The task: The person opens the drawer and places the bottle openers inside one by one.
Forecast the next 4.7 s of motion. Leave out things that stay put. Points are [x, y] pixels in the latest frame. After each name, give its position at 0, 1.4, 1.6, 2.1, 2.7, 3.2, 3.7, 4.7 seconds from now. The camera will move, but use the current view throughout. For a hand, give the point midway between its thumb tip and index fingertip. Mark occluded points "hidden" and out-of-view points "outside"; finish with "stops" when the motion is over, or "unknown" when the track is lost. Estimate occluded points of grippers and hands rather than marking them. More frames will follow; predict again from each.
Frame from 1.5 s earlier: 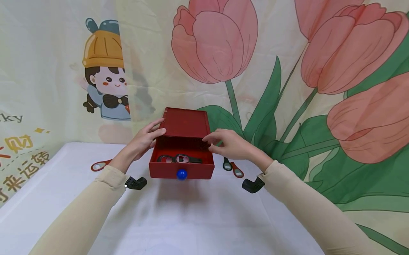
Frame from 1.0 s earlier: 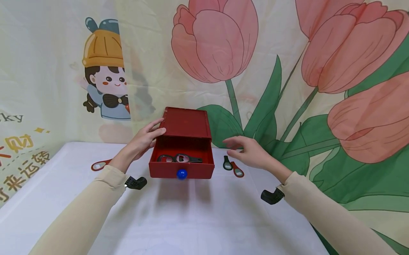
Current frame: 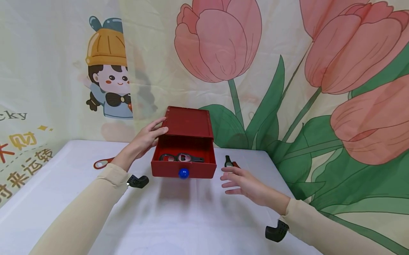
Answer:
red top drawer with blue knob: [184, 164] [184, 164] [184, 164] [184, 164] [184, 163] [184, 160] [185, 155] [185, 146]
right hand: [221, 173] [182, 182] [180, 180] [179, 175] [178, 172] [178, 167] [179, 161] [181, 149]

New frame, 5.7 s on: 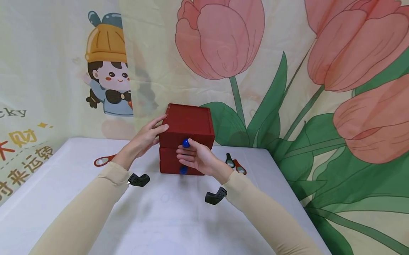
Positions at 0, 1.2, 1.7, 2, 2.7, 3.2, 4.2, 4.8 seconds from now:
right hand: [182, 144] [192, 149] [192, 157] [191, 161] [183, 160] [180, 159] [181, 160] [180, 163]

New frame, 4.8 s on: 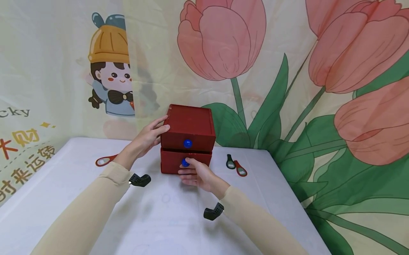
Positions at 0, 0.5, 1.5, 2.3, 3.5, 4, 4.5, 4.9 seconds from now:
red middle drawer with blue knob: [186, 160] [186, 162] [185, 167] [185, 170] [186, 174] [185, 175] stops
right hand: [181, 163] [181, 166] [181, 173] [181, 178] [180, 185] [180, 187] stops

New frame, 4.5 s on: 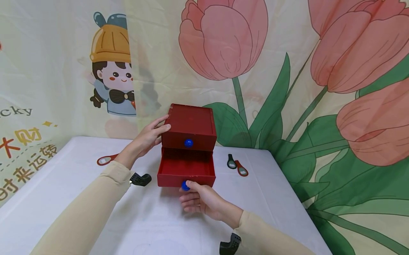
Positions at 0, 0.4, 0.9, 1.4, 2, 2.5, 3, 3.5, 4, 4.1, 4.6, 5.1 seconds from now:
right hand: [181, 187] [181, 189] [180, 189] [182, 190] [207, 195] [232, 180] [239, 170] [239, 167] [239, 169] stops

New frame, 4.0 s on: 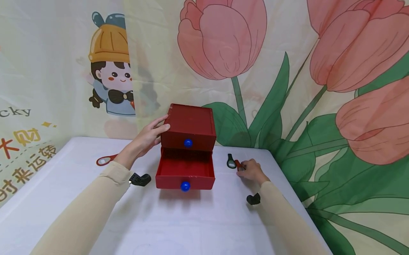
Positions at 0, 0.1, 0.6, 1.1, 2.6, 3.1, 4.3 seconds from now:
red bottle opener: [240, 167] [240, 167] [239, 167] [238, 167] [210, 163] [193, 162] [175, 171]
right hand: [238, 169] [238, 169] [238, 170] [238, 170] [208, 166] [193, 165] [175, 172]

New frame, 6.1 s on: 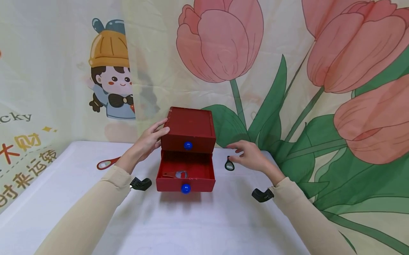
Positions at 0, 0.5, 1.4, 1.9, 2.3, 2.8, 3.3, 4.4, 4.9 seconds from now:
right hand: [227, 154] [233, 153] [230, 162] [229, 164] [228, 164] [230, 167] [230, 170] [229, 170] [226, 168]

